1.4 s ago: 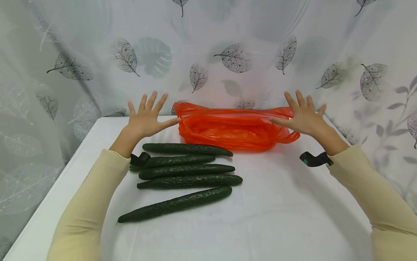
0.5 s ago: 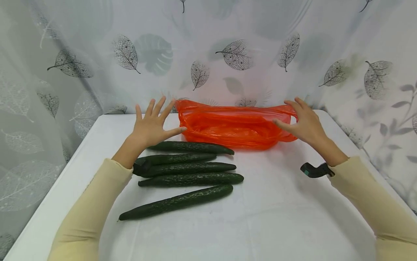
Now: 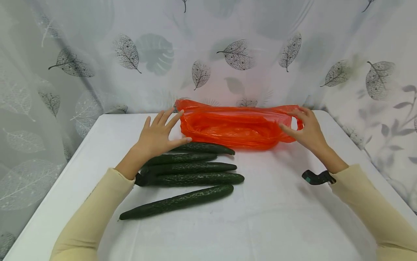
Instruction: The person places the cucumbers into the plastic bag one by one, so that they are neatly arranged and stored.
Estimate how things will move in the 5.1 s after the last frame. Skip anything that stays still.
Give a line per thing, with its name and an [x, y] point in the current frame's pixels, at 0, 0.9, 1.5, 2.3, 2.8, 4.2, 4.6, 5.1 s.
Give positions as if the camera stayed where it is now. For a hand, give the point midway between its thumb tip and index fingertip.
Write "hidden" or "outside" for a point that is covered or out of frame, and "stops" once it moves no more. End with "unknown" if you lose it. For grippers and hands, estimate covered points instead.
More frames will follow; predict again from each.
long green cucumber: [177, 202] [177, 202] [177, 202] [177, 202] [177, 202] [183, 197] [182, 197] [187, 188]
left hand: [187, 126] [187, 147] [186, 165] [187, 196] [190, 202] [193, 197] [195, 196] [199, 189]
right hand: [286, 119] [287, 126] [287, 129] stops

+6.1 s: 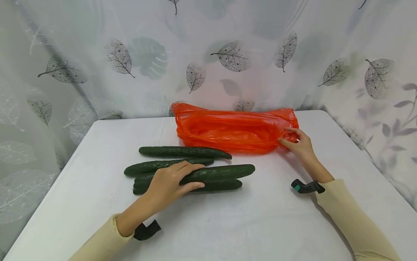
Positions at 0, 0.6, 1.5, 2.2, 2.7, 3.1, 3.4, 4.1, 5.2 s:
long green cucumber: [194, 175] [204, 157] [218, 138] [222, 130] [227, 127] [227, 124] [228, 122] [228, 122] [227, 131]
left hand: [207, 177] [216, 159] [227, 140] [232, 132] [237, 129] [238, 125] [240, 123] [239, 123] [236, 131]

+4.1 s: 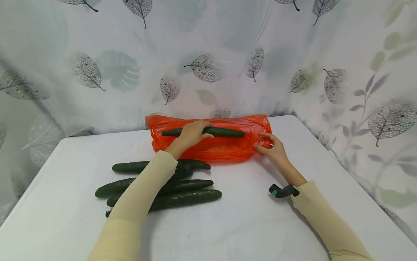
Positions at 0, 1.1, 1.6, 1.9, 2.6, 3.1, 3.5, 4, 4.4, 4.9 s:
long green cucumber: [203, 131] [203, 140] stops
left hand: [216, 132] [213, 139] [212, 140] [210, 139] [209, 134] [208, 131] [207, 132] [206, 135] [205, 139] [208, 148]

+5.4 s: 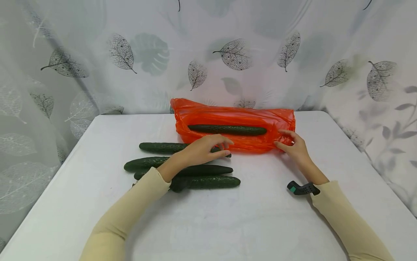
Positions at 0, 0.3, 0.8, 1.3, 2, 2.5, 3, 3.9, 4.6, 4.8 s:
left hand: [232, 151] [231, 159] [226, 171] [220, 182] [213, 187] [211, 188] [211, 188] [211, 188] [214, 186] [214, 185]

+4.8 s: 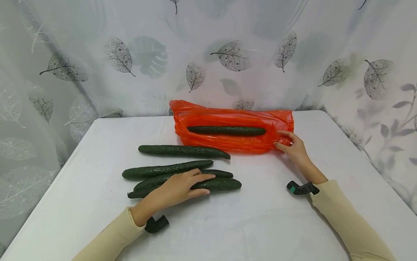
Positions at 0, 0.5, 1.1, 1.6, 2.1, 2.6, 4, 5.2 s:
long green cucumber: [185, 186] [189, 182] [196, 169] [204, 157] [213, 146] [222, 139] [246, 127] [234, 128]
left hand: [213, 186] [217, 183] [223, 172] [229, 160] [234, 148] [243, 141] [264, 128] [249, 126]

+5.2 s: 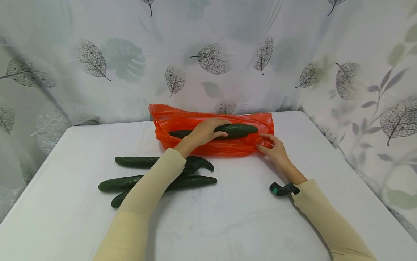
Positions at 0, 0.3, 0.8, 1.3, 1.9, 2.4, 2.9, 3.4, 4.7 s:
long green cucumber: [216, 132] [212, 134] [211, 135] [210, 138] stops
left hand: [231, 129] [229, 133] [228, 135] [226, 139] [220, 140] [215, 140] [216, 142] [213, 143] [186, 159]

